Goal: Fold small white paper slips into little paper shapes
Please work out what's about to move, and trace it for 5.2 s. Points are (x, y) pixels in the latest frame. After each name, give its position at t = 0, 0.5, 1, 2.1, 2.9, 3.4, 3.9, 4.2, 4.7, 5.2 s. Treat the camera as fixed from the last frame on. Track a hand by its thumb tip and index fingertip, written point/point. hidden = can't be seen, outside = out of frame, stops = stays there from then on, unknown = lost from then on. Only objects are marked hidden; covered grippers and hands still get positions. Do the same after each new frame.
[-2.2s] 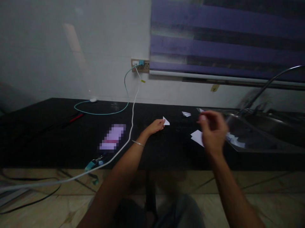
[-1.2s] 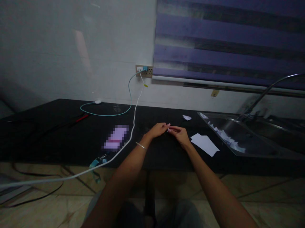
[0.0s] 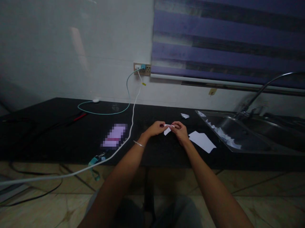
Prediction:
small folded white paper: (167, 130) (166, 124) (165, 124) (167, 123) (164, 123) (163, 122) (163, 120) (166, 123) stops
left hand: (169, 127)/(165, 130) (167, 125)/(166, 128) (166, 126)/(166, 127) (169, 126)/(167, 130) (167, 125)/(167, 127) (166, 122)/(164, 125) (165, 119)/(164, 124) (168, 124)/(166, 127) (168, 122)/(166, 128) (166, 119)/(163, 124)
right hand: (169, 126)/(172, 125) (170, 125)/(170, 122) (166, 128)/(165, 121) (170, 127)/(168, 125) (166, 129)/(165, 124) (165, 131)/(162, 123) (173, 123)/(175, 118) (168, 125)/(168, 128) (167, 126)/(169, 131) (168, 126)/(168, 131)

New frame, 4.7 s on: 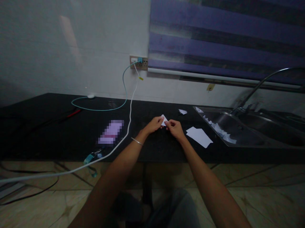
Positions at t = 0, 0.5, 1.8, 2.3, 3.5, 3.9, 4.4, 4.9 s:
left hand: (166, 118)/(164, 124) (164, 114)/(161, 120) (167, 119)/(165, 119) (166, 119)/(166, 116) (166, 117)/(166, 123) (164, 115)/(164, 121) (164, 115)/(163, 118) (165, 116)/(163, 118)
right hand: (165, 121)/(166, 127) (165, 122)/(166, 127) (170, 119)/(170, 119) (170, 119)/(170, 119) (169, 120)/(170, 120) (176, 115)/(175, 122) (168, 120)/(171, 125) (166, 122)/(165, 125)

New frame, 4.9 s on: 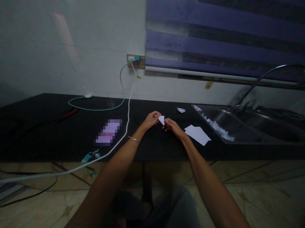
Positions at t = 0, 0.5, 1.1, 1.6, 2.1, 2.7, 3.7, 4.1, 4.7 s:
left hand: (163, 114)/(161, 117) (163, 115)/(161, 117) (162, 120)/(161, 119) (161, 121)/(160, 119) (163, 119)/(161, 119) (165, 120)/(162, 123) (166, 117)/(161, 124) (166, 119)/(162, 126) (164, 116)/(162, 120)

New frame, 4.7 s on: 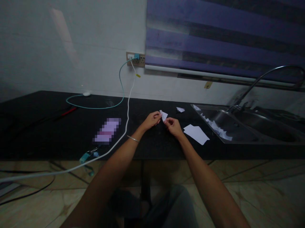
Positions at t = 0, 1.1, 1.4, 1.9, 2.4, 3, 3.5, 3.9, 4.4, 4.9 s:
small folded white paper: (163, 116) (162, 123) (163, 124) (160, 130) (158, 135) (158, 135) (158, 135) (162, 125) (161, 118) (163, 120)
left hand: (163, 115)/(161, 119) (166, 120)/(163, 126) (167, 121)/(166, 127) (165, 123)/(165, 126) (165, 120)/(162, 126) (161, 116)/(159, 122) (161, 116)/(160, 124) (164, 121)/(161, 128) (160, 118)/(159, 123) (163, 118)/(161, 126)
right hand: (163, 121)/(164, 123) (164, 120)/(165, 120) (164, 120)/(165, 121) (164, 120)/(164, 121) (164, 121)/(164, 122) (159, 133)/(157, 129) (160, 133)/(158, 130) (164, 122)/(164, 120) (167, 120)/(166, 119) (166, 120)/(165, 121)

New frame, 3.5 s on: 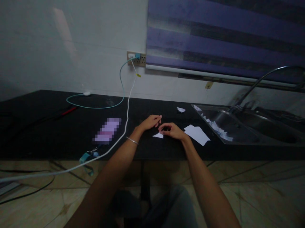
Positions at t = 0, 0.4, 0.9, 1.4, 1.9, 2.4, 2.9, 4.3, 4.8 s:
small folded white paper: (159, 135) (163, 126) (162, 118) (163, 120) (166, 122) (165, 123) (163, 123) (162, 124) (171, 119)
left hand: (162, 116)/(161, 124) (165, 122)/(162, 128) (161, 118)/(160, 124) (164, 119)/(162, 127) (167, 120)/(165, 128) (165, 120)/(160, 129) (165, 121)/(160, 129) (166, 121)/(164, 125) (164, 117)/(166, 114)
right hand: (161, 133)/(159, 130) (165, 123)/(165, 120) (168, 121)/(167, 120) (167, 120)/(166, 122) (168, 120)/(167, 121) (168, 119)/(167, 121) (167, 120)/(166, 121) (166, 121)/(165, 121) (175, 118)/(175, 120)

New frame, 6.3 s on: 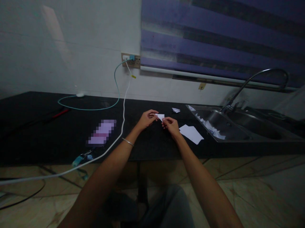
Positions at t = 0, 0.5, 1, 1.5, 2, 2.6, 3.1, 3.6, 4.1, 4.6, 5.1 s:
small folded white paper: (161, 117) (161, 118) (159, 123) (157, 126) (158, 124) (158, 121) (158, 123) (158, 122) (158, 123) (158, 121) (160, 118)
left hand: (158, 116)/(158, 114) (159, 117)/(157, 116) (159, 117)/(157, 117) (159, 120)/(159, 119) (161, 124)/(161, 119) (158, 115)/(157, 126) (161, 118)/(159, 127) (161, 121)/(159, 128) (160, 118)/(157, 128) (159, 118)/(156, 125) (159, 121)/(160, 116)
right hand: (162, 119)/(162, 121) (163, 118)/(164, 117) (161, 122)/(160, 123) (158, 124)/(158, 126) (160, 124)/(159, 126) (160, 124)/(159, 125) (159, 124)/(158, 126) (162, 122)/(158, 121) (160, 120)/(161, 123) (159, 123)/(159, 117) (163, 119)/(164, 117)

